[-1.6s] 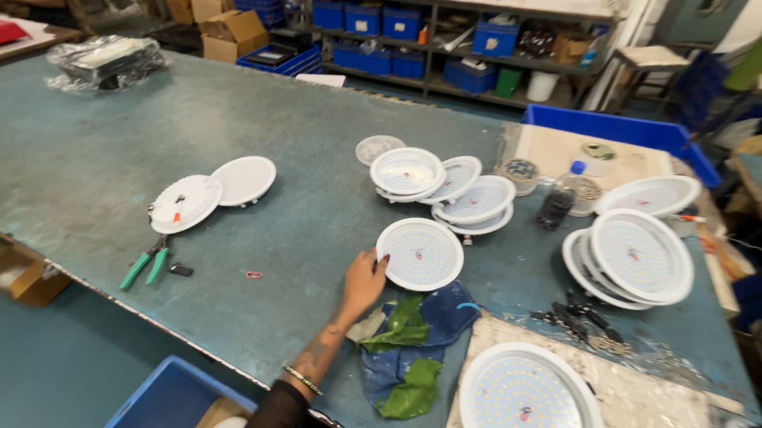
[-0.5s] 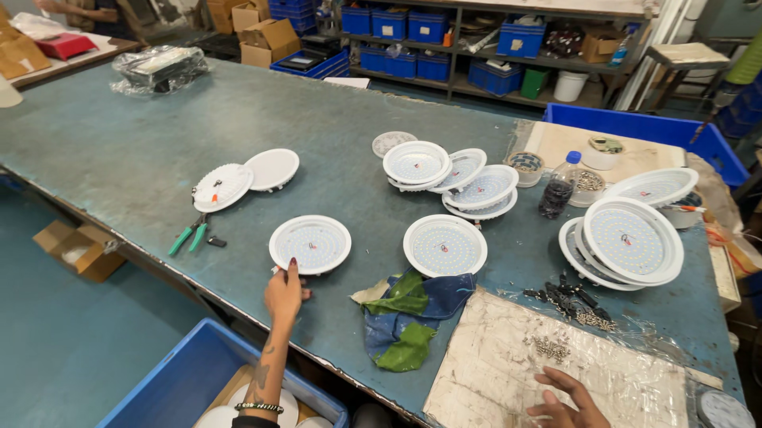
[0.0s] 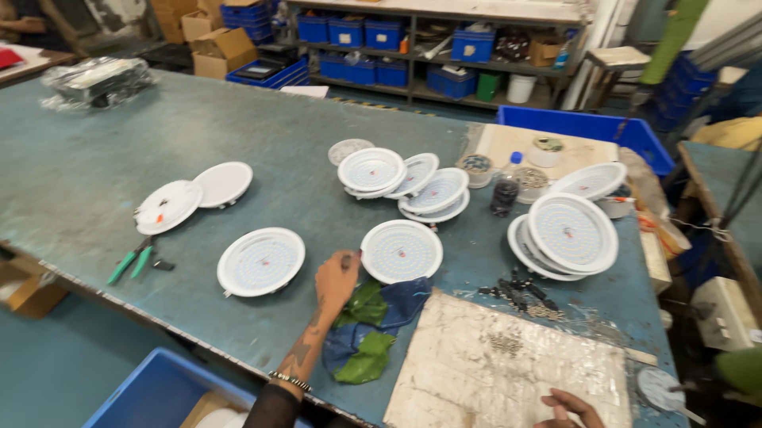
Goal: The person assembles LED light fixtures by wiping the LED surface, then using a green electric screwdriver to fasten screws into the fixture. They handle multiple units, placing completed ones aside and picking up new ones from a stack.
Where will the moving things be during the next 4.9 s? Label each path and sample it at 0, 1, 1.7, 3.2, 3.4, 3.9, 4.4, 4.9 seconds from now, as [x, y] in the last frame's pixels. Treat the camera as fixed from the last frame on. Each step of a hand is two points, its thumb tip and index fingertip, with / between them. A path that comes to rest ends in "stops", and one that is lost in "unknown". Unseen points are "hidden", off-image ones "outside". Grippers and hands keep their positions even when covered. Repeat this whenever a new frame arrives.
round white LED light fixture: [401, 252] [516, 397] [540, 411] [527, 406] stops
left hand: [358, 257]/[351, 257] [455, 373]/[451, 387] [485, 381]/[477, 401] [481, 391]/[477, 400] [481, 392]/[477, 402] [482, 391]/[476, 402] [481, 390]/[477, 401] [482, 388]/[480, 393]
right hand: [554, 401]/[556, 389] outside/[582, 415] outside/[540, 402] outside/[524, 390] outside/[527, 389] outside/[532, 393] outside/[513, 389] outside/[506, 398]

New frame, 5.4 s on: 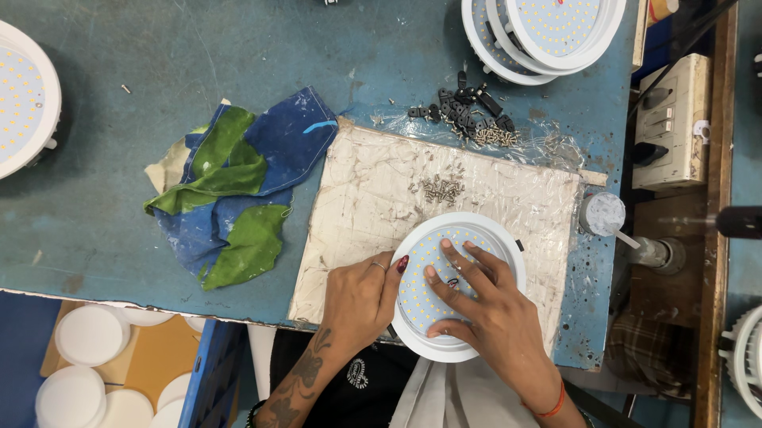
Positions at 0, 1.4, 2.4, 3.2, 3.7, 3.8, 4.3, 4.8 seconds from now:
round white LED light fixture: [457, 287] [461, 304] [470, 307] [449, 285] stops
blue and green cloth: [236, 188] [236, 188] [539, 252] [487, 239] [472, 255] [468, 250] [495, 251] [485, 247]
left hand: [397, 264]/[396, 263] [325, 236]/[305, 217] [451, 257]/[437, 210] [412, 240]/[410, 229] stops
right hand: [430, 335]/[424, 275] [481, 296]/[486, 256] [605, 263]/[610, 246] [470, 274]/[450, 238] [488, 274]/[467, 250] [484, 267]/[463, 238] [515, 271]/[494, 241] [497, 272]/[477, 250]

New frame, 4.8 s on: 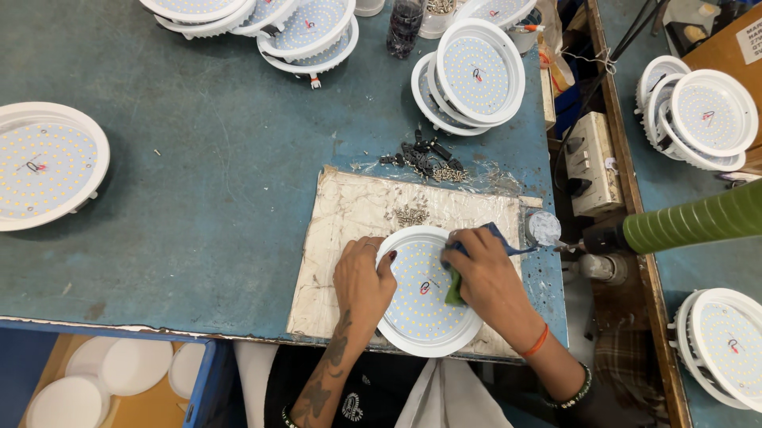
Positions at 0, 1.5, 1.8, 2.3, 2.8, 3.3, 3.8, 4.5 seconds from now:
blue and green cloth: [460, 267] [391, 226] [421, 247] [379, 246] [369, 243] [353, 228] [238, 202] [253, 245]
left hand: [387, 254]/[385, 246] [395, 229]/[412, 224] [434, 254]/[425, 228] [382, 242]/[399, 240] [369, 236]/[400, 231] [350, 231]/[364, 223] [230, 195]/[201, 178] [247, 265]/[261, 230]
right hand: [466, 274]/[445, 255] [509, 290]/[440, 234] [460, 313]/[457, 233] [357, 389]/[399, 262] [457, 334]/[450, 239] [384, 411]/[392, 293] [440, 310]/[457, 251] [465, 291]/[491, 238]

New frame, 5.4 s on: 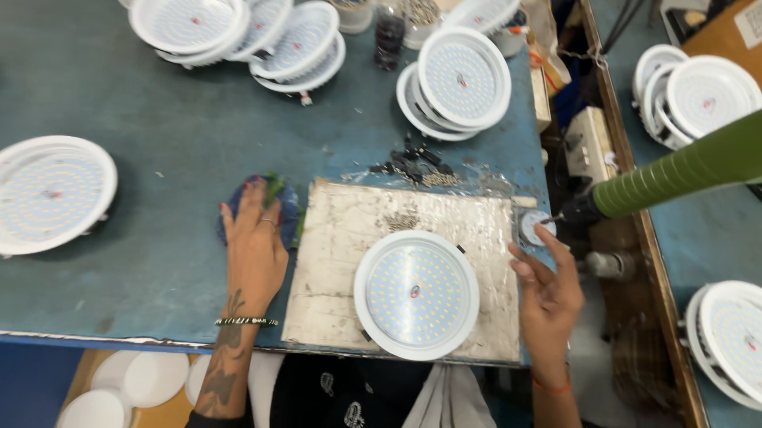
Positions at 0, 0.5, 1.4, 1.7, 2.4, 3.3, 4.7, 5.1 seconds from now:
blue and green cloth: [264, 210] [267, 199] [282, 190] [422, 259] [431, 263] [412, 262] [211, 236] [211, 236]
left hand: [272, 227]/[279, 203] [431, 319]/[434, 262] [280, 190]/[293, 161] [432, 280]/[454, 257] [439, 291]/[453, 276] [427, 304]/[433, 288] [375, 261]/[376, 243] [369, 259]/[374, 244]
right hand: [523, 266]/[540, 236] [466, 274]/[468, 248] [468, 267]/[468, 243] [470, 268]/[469, 243] [468, 272]/[469, 248] [467, 274]/[467, 251] [435, 316]/[411, 288] [443, 322]/[388, 304]

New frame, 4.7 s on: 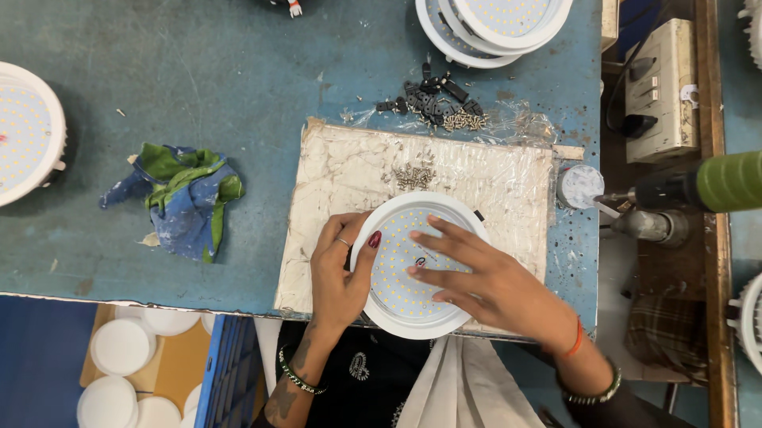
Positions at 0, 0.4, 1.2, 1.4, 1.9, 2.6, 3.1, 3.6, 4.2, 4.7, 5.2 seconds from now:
right hand: [439, 303]/[413, 274] [447, 306]/[386, 284] [449, 298]/[391, 294] [447, 295]/[398, 293] [434, 310]/[386, 287] [427, 316]/[383, 280] [424, 316]/[383, 279] [425, 317]/[383, 283] [422, 319]/[385, 268] [427, 314]/[386, 271] [425, 312]/[385, 270]

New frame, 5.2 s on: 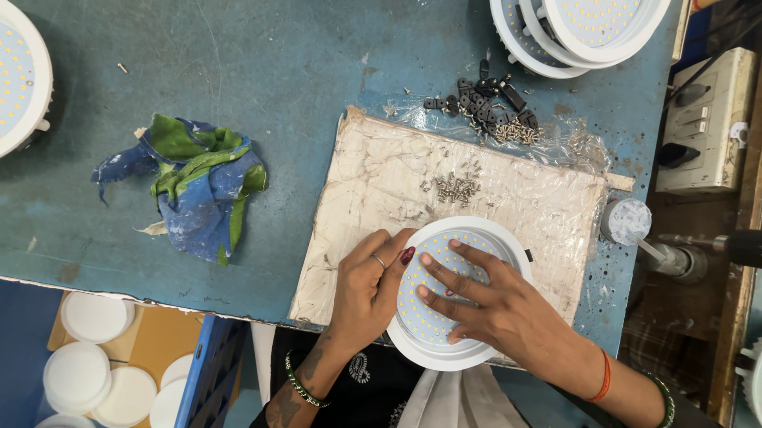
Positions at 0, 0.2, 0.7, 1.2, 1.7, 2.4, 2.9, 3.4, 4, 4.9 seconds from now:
round white LED light fixture: [457, 292] [457, 292] [456, 293] [456, 292] [454, 293] [445, 292] [441, 287] [440, 284] [447, 284] [442, 291]
green electric screwdriver: [747, 247] [747, 247] [747, 247] [747, 247] [747, 247] [747, 247] [747, 247] [747, 247] [747, 247] outside
left hand: [405, 252]/[415, 231] [403, 252]/[414, 231] [405, 252]/[414, 233] [404, 252]/[414, 232] [404, 253]/[412, 233] [418, 258]/[417, 232] [433, 268]/[414, 249] [433, 265]/[413, 250] [437, 262]/[414, 241] [486, 180]/[493, 180]
right hand: [457, 341]/[421, 292] [456, 342]/[422, 291] [453, 343]/[422, 289] [453, 347]/[421, 292] [453, 345]/[425, 293] [512, 293]/[539, 257] [481, 313]/[491, 283] [530, 314]/[514, 287] [577, 313]/[580, 287] outside

